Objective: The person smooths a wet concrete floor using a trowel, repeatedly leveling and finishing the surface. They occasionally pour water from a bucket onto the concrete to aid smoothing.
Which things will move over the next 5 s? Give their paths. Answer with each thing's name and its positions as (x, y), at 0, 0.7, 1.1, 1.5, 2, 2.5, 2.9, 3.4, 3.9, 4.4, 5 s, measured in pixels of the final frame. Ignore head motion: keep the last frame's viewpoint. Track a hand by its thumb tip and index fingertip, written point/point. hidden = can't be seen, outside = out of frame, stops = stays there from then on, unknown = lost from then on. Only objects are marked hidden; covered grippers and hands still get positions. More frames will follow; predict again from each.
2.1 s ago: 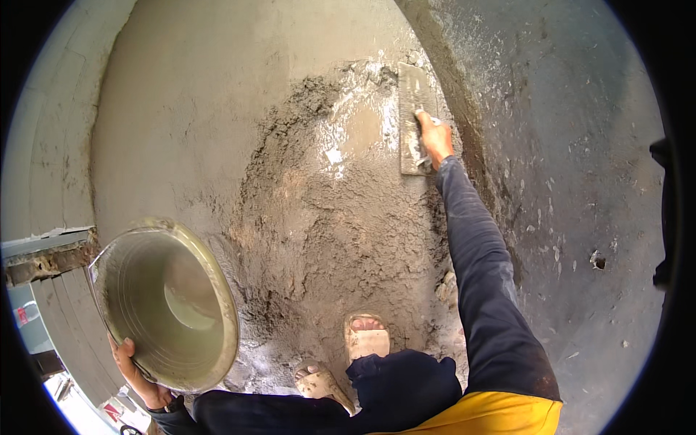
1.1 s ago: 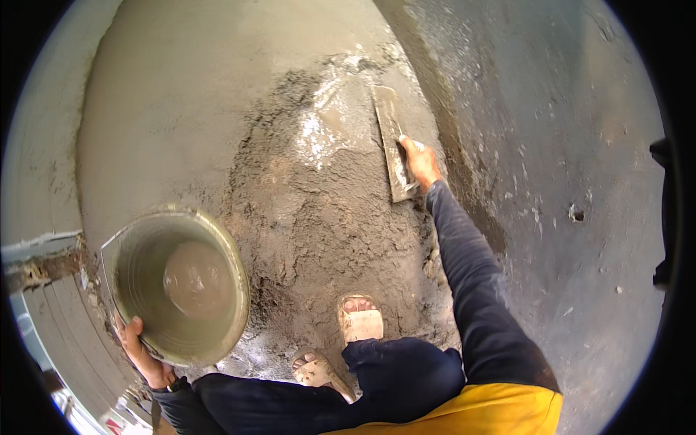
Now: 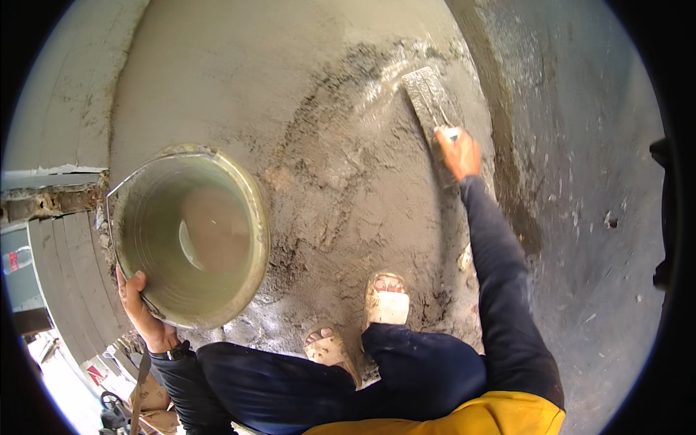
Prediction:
green plastic bucket: (190, 236) (190, 204) (198, 174) (209, 226) (184, 275) (179, 286) (184, 257) (184, 231) (187, 239) (195, 248) (167, 266)
rectangular finishing trowel: (435, 114) (478, 338) (442, 347) (468, 278) (426, 108) (407, 88) (314, 154) (455, 381) (418, 355) (464, 319) (377, 105)
left hand: (138, 275)/(130, 247) (134, 236)/(139, 217) (131, 206)/(138, 186) (149, 261)/(143, 227) (145, 316)/(131, 291) (141, 336)/(125, 311) (141, 304)/(129, 281) (136, 264)/(134, 244) (143, 276)/(138, 254) (151, 279)/(137, 255) (141, 305)/(126, 285)
right hand: (435, 131)/(449, 136) (471, 359)/(474, 362) (441, 344)/(438, 350) (469, 275)/(463, 282) (421, 135)/(433, 138) (402, 78)/(416, 85) (324, 157)/(337, 163) (456, 383)/(455, 392) (417, 355)/(413, 360) (460, 340)/(453, 341) (361, 125)/(383, 119)

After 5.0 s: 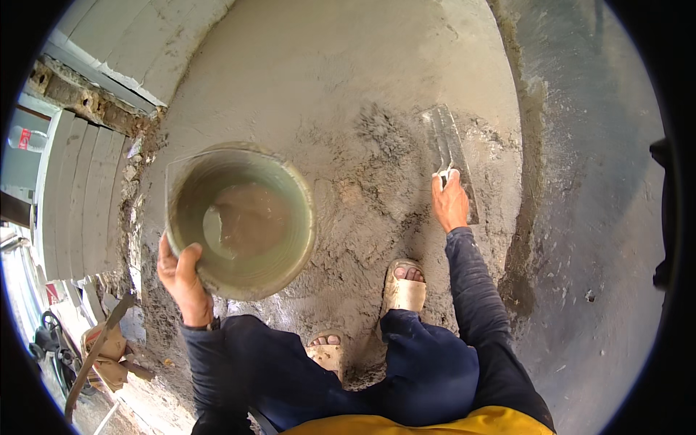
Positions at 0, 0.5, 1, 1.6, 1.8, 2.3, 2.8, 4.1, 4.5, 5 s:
green plastic bucket: (240, 221) (224, 222) (217, 233) (199, 230) (189, 236) (181, 253) (170, 258) (274, 172) (298, 156) (309, 170)
rectangular finishing trowel: (450, 163) (404, 127) (357, 143) (311, 173) (339, 184) (310, 171) (329, 131) (451, 367) (400, 357) (413, 348)
left hand: (193, 248)/(182, 221) (180, 253)/(159, 235) (164, 275)/(152, 250) (153, 273)/(142, 252) (145, 279)/(135, 262) (143, 295)/(131, 276) (137, 303)/(126, 287) (227, 178)/(223, 160) (244, 154)/(242, 131) (252, 171)/(254, 145)
right hand: (434, 173)/(449, 176) (412, 136)/(427, 132) (361, 135)/(365, 151) (322, 185)/(330, 185) (353, 197)/(368, 190) (320, 184)/(334, 173) (333, 147)/(350, 139) (445, 381)/(441, 388) (398, 365)/(392, 369) (415, 351)/(405, 357)

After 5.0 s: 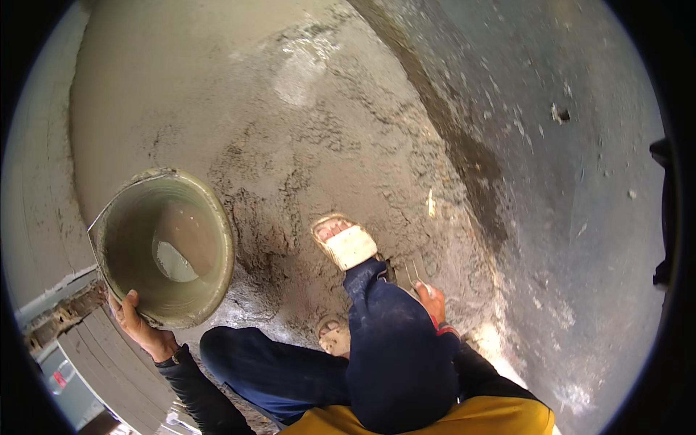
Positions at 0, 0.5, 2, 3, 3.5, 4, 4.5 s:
green plastic bucket: (164, 249) (168, 257) (158, 260) (157, 313) (158, 297) (153, 281) (152, 277)
rectangular finishing trowel: (415, 281) (388, 84) (411, 112) (304, 201) (306, 153) (311, 74) (368, 46)
left hand: (130, 295)/(121, 275) (138, 303)/(124, 287) (135, 307)/(125, 297) (149, 357)/(135, 348) (145, 344)/(132, 332) (136, 327)/(126, 317) (133, 326)/(124, 315)
right hand: (418, 283)/(416, 293) (379, 98)/(392, 95) (419, 133)/(431, 136) (307, 217)/(320, 204) (311, 131)/(324, 141) (325, 84)/(343, 78) (366, 41)/(384, 43)

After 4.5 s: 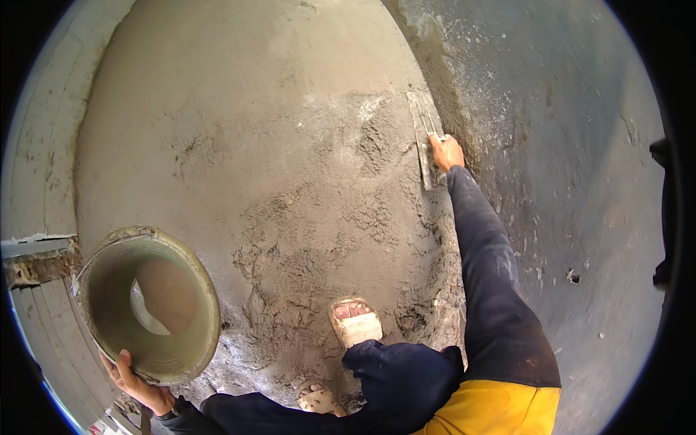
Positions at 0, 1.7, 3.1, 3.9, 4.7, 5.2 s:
green plastic bucket: (148, 306) (163, 284) (167, 279) (157, 303) (148, 320) (140, 348)
rectangular finishing trowel: (428, 139) (368, 137) (369, 161) (424, 186) (365, 142) (206, 214)
left hand: (119, 355)/(106, 334) (125, 335)/(107, 311) (129, 325)/(109, 307) (125, 349)/(109, 328) (126, 372)/(106, 349) (129, 402)/(109, 383)
right hand: (431, 136)/(442, 141) (383, 127)/(390, 139) (385, 156)/(391, 164) (423, 185)/(425, 196) (357, 142)/(372, 143) (209, 207)/(223, 193)

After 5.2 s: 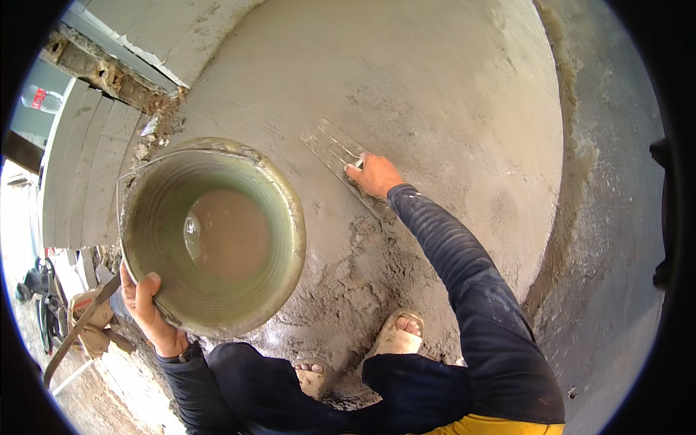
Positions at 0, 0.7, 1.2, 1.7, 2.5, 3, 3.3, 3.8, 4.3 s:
green plastic bucket: (213, 237) (166, 311) (192, 344) (190, 368) (151, 432) (143, 412) (149, 391) (168, 375) (156, 384)
rectangular finishing trowel: (346, 165) (308, 237) (382, 176) (510, 269) outside outside outside outside outside
left hand: (151, 280)/(138, 245) (141, 344)/(130, 325) (179, 367)/(169, 355) (177, 397)/(170, 379) outside/(140, 432) (135, 420)/(134, 413) (142, 405)/(142, 400) (166, 392)/(168, 389) outside/(164, 424)
right hand: (356, 162)/(371, 160) (313, 250)/(328, 246) (389, 187)/(406, 182) (499, 272)/(529, 236) outside outside outside outside outside

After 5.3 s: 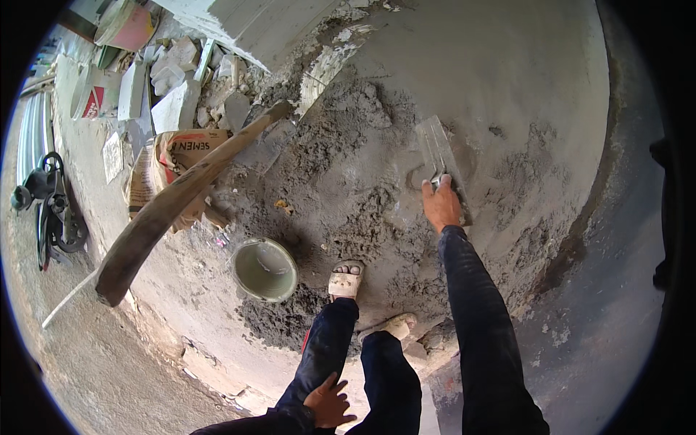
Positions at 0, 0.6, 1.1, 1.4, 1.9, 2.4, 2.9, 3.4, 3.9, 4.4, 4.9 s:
green plastic bucket: (265, 269) (265, 269) (265, 269) (265, 269) (265, 269) (265, 269) (265, 269) (263, 273) (232, 291) (242, 269) (242, 269)
rectangular finishing trowel: (440, 166) (341, 273) (371, 229) (366, 200) (379, 242) (425, 241) (327, 262) (312, 229) (334, 192) (363, 149) (406, 134)
left hand: (350, 409)/(351, 392) (339, 426)/(332, 394) (342, 407)/(335, 375) (343, 407)/(335, 376) (340, 385)/(332, 360) (360, 263)/(369, 247) (216, 299)/(196, 282) (240, 288)/(239, 288) (213, 309)/(210, 306) (169, 223)/(147, 210) (203, 208)/(174, 175)
right hand: (428, 185)/(442, 185) (348, 280)/(361, 268) (366, 223)/(381, 214) (372, 202)/(380, 207) (381, 238)/(394, 232) (428, 247)/(441, 242) (331, 260)/(343, 248) (318, 228)/(334, 219) (336, 187)/(353, 185) (368, 162)/(379, 149) (405, 146)/(419, 148)

